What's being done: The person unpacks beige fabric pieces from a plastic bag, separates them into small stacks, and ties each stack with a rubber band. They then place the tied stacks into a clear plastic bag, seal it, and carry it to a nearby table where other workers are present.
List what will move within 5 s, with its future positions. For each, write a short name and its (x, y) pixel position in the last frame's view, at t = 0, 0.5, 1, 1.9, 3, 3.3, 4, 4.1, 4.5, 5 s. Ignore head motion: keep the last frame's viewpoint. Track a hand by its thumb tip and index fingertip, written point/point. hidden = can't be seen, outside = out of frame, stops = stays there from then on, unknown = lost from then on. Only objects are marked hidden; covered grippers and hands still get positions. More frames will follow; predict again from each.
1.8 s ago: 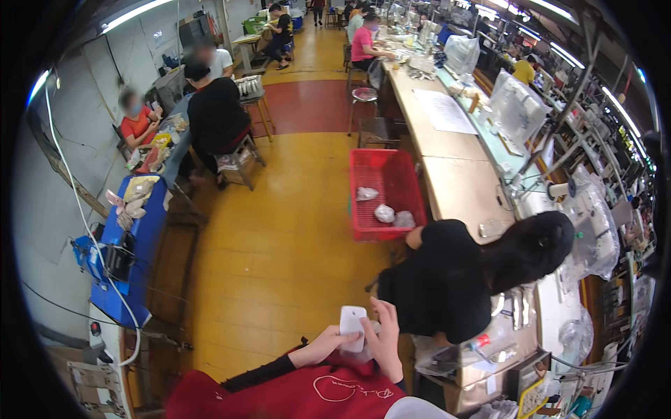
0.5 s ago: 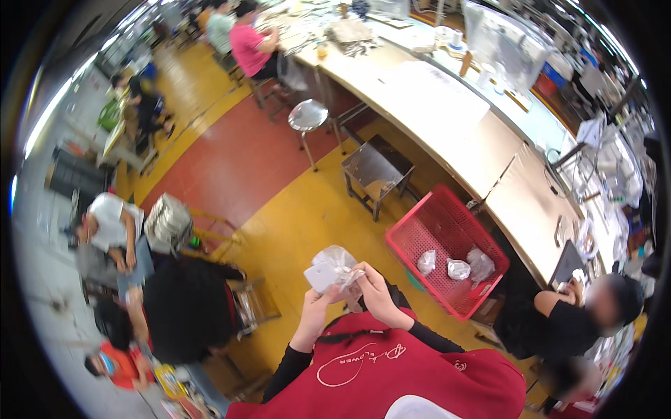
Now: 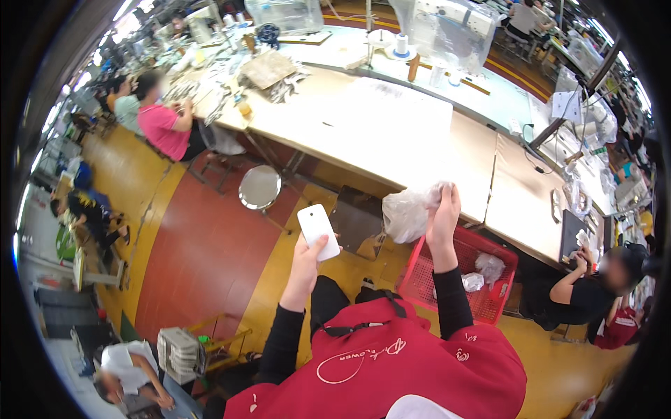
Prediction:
blank white tag: (318, 231) (347, 138) (351, 131) stops
clear plastic bag: (409, 214) (429, 137) (454, 163) (463, 159) (444, 110) (440, 114) (440, 114) (440, 114) (440, 114) (437, 106)
small stack of beige oval pieces: hidden hidden hidden hidden hidden (430, 250) (456, 266) (471, 254) (390, 155) (390, 155)
left hand: (326, 238)/(327, 227) (346, 146)/(345, 137) (410, 142)/(410, 149) (397, 129)/(397, 131) (410, 105)/(411, 109) (407, 126)/(403, 109) (376, 163)/(373, 137) (376, 163)/(374, 137) (386, 154)/(386, 139) (426, 122)/(427, 109)
right hand: (448, 186)/(440, 187) (441, 166)/(438, 165) (486, 181)/(483, 178) (424, 134)/(423, 134) (485, 146)/(502, 143) (435, 246)/(445, 254) (456, 265)/(461, 273) (466, 253)/(471, 262) (407, 165)/(414, 156) (427, 137)/(431, 126)

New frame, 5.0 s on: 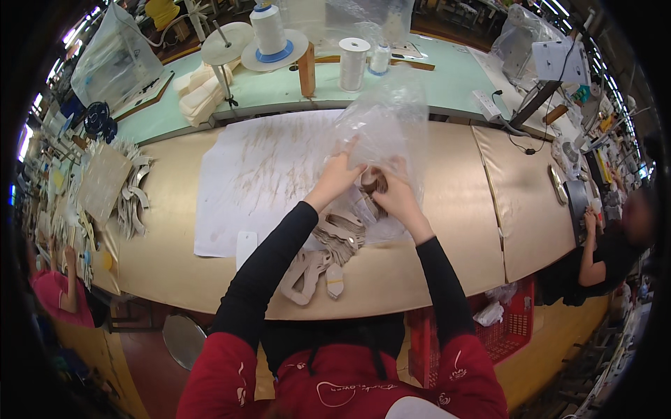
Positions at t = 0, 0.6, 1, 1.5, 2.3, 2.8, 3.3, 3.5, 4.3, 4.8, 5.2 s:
clear plastic bag: (383, 136) (394, 166) (397, 168) (397, 176) (385, 170) (393, 183) stops
bundle of narrow beige straps: (374, 186) (414, 262) (417, 264) (417, 264) (417, 264) (412, 263) (417, 265) (407, 272) (398, 287) (419, 220) (413, 224)
white tag with handwriting: (362, 205) hidden hidden hidden (360, 198) (367, 277) (377, 254) stops
thick stack of beige oval pieces: hidden hidden (368, 206) (364, 210) (344, 205) hidden hidden hidden hidden hidden hidden
small stack of beige oval pieces: hidden (401, 256) (401, 254) (401, 254) (401, 254) (401, 254) (399, 263) (385, 272) (377, 297) (377, 299) (368, 293)
yellow rubber band: hidden hidden hidden hidden (346, 198) (369, 270) (371, 264) (372, 262) (376, 252) stops
left hand: (366, 166)/(358, 139) (365, 209)/(381, 197) (356, 200)/(374, 189) (353, 214)/(376, 200) (354, 214)/(355, 190) (362, 278)/(374, 263) (406, 279)/(405, 250) (397, 285)/(395, 256) (384, 312)/(391, 272) (377, 313)/(381, 287) (333, 279)/(330, 262)
right hand: (377, 190)/(375, 169) (418, 269)/(410, 247) (406, 226)/(401, 209) (416, 214)/(416, 198) (396, 222)/(394, 209) (417, 250)/(430, 226) (400, 278)/(427, 240) (393, 288)/(411, 248) (400, 295)/(406, 270) (422, 227)/(430, 208) (380, 295)/(377, 279)

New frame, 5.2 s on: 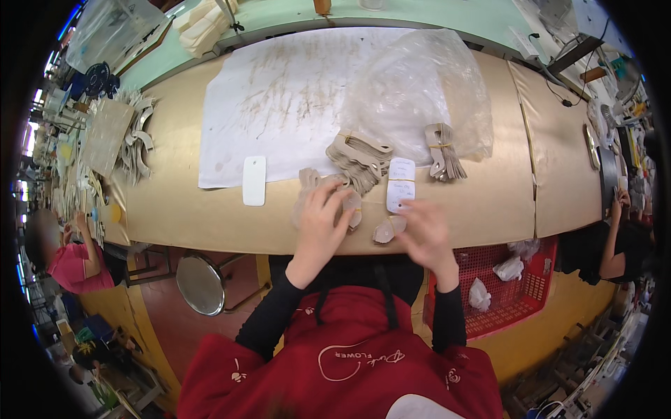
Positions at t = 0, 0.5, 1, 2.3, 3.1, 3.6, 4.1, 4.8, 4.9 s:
thick bundle of U-shaped beige pieces: (359, 157) (361, 159) (341, 148) (335, 149) stops
white tag with handwriting: (401, 185) (401, 185) (402, 186) (433, 210) (395, 233) (385, 245) (413, 229) stops
small stack of beige oval pieces: (353, 208) (353, 208) (353, 208) (365, 223) hidden hidden hidden hidden hidden
small stack of beige oval pieces: (389, 228) (422, 220) (385, 233) (385, 233) hidden hidden (395, 226) stops
yellow rubber band: (401, 180) (401, 180) (401, 180) (431, 205) (393, 230) (384, 247) (396, 235) (398, 244) (396, 245)
left hand: (349, 209)/(347, 190) (356, 150)/(344, 123) (319, 148)/(317, 127) (368, 230)/(360, 204) (367, 227)/(375, 217) (388, 256)/(386, 225) (396, 239)/(360, 175) (396, 241)/(365, 179) (396, 241)/(366, 179)
right hand: (402, 231)/(400, 212) (420, 227)/(430, 206) (389, 219)/(404, 191) (432, 222)/(446, 206) (393, 241)/(401, 222) (390, 265)/(399, 225) (404, 246)/(412, 241) (404, 257)/(409, 257) (401, 266)/(408, 266)

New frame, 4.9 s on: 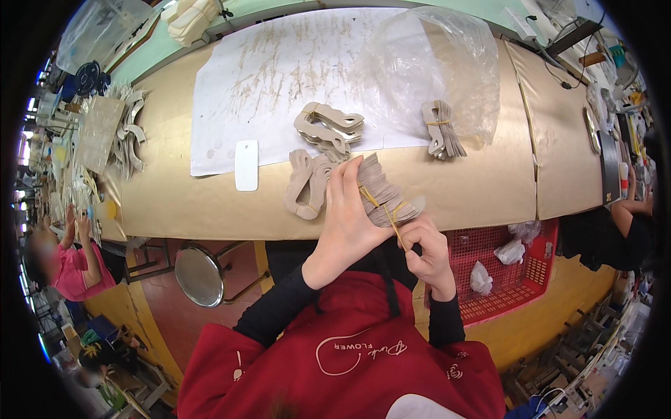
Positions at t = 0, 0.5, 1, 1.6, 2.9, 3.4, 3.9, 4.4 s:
white tag with handwriting: (415, 207) (406, 231) (408, 213) (399, 201) (424, 185) stops
thick stack of beige oval pieces: (374, 180) (395, 197) (379, 182) (368, 164) stops
small stack of beige oval pieces: (395, 211) (392, 214) (388, 208) (387, 191) (366, 196) (381, 203) (371, 205) (372, 201)
yellow rubber band: (395, 226) (423, 202) (427, 204) hidden hidden hidden hidden hidden
yellow rubber band: hidden hidden hidden hidden (369, 189) (392, 204) (432, 183) (432, 183)
left hand: (395, 222)/(361, 158) (401, 244)/(386, 184) (392, 228)/(370, 160) (385, 209)/(383, 177) (370, 202)/(371, 188) (377, 216)/(369, 192) (360, 220)/(366, 192) (361, 221)/(364, 188)
right hand: (401, 248)/(408, 248) (456, 192)/(443, 192) (461, 186)/(453, 177) (409, 205)/(407, 189) (414, 214)/(413, 203) (395, 203)/(403, 200) (413, 214)/(416, 197) (374, 219)/(387, 186)

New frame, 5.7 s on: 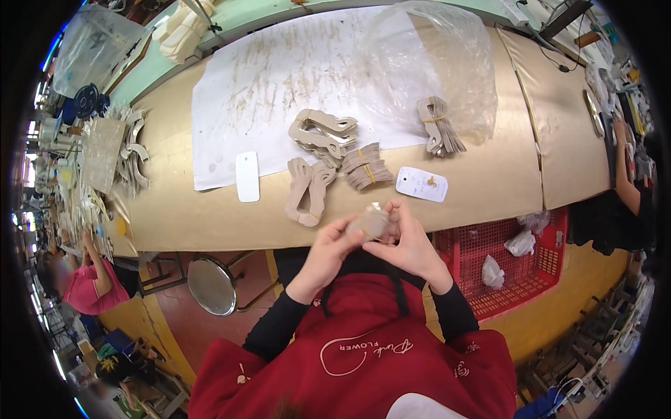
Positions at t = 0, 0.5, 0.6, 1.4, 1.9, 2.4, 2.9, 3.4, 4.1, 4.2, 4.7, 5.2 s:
white tag with handwriting: (421, 184) (421, 184) (421, 184) (421, 184) (421, 184) (421, 184) (426, 191) (412, 217) (407, 194) (407, 196) (411, 197) (411, 189)
thick stack of beige oval pieces: (366, 167) (366, 167) (366, 167) (366, 167) (371, 163) (376, 178) (378, 173) (389, 169) stops
small stack of beige oval pieces: (371, 222) (358, 194) (366, 199) (379, 224) (381, 189) (382, 197) (386, 190) (394, 187) (396, 184) (396, 186) (399, 187) (400, 181)
left hand: (355, 230)/(362, 215) (344, 206)/(357, 195) (351, 209)/(362, 196) (367, 232)/(374, 211) (377, 189)/(360, 136) (374, 205)/(365, 157) (387, 199)/(359, 152) (392, 200)/(375, 139) (394, 202)/(374, 140) (397, 202)/(374, 138) (392, 197)/(378, 141) (391, 197)/(377, 140)
right hand: (368, 244)/(381, 223) (421, 223)/(409, 196) (406, 220)/(396, 183) (387, 240)/(387, 220) (391, 200)/(390, 180) (430, 189)/(432, 173) (432, 205)/(433, 200) (426, 231)/(423, 226) (421, 203)/(420, 198) (418, 204)/(418, 198) (421, 198)/(420, 191) (411, 198)/(412, 191)

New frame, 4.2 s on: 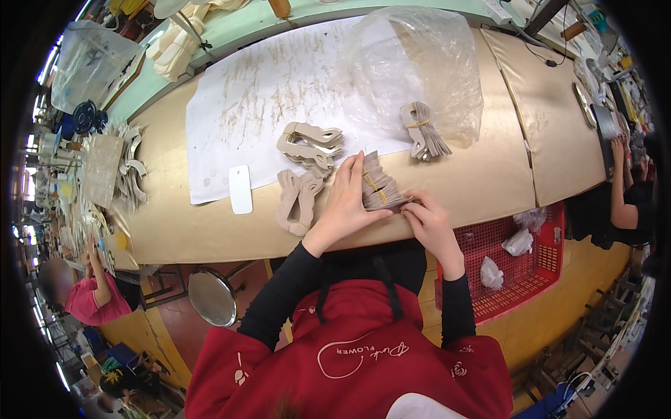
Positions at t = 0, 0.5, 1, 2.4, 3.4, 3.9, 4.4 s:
white tag with handwriting: (392, 205) (396, 205) (395, 198) (330, 229) (340, 227) (343, 227) (359, 236)
thick stack of beige oval pieces: (377, 179) (380, 180) (375, 178) (368, 217) (365, 209) (376, 214) (377, 210)
yellow rubber band: hidden hidden hidden hidden hidden (430, 199) (415, 238)
left hand: (387, 212)/(360, 151) (381, 207)/(365, 153) (380, 207)/(363, 152) (321, 226)/(363, 199) (322, 214)/(347, 190) (327, 219)/(366, 196) (357, 233)/(372, 202)
right hand: (408, 213)/(407, 207) (411, 207)/(409, 200) (400, 208)/(401, 200) (394, 209)/(388, 198) (412, 208)/(409, 214) (430, 199)/(417, 178) (411, 257)/(400, 181)

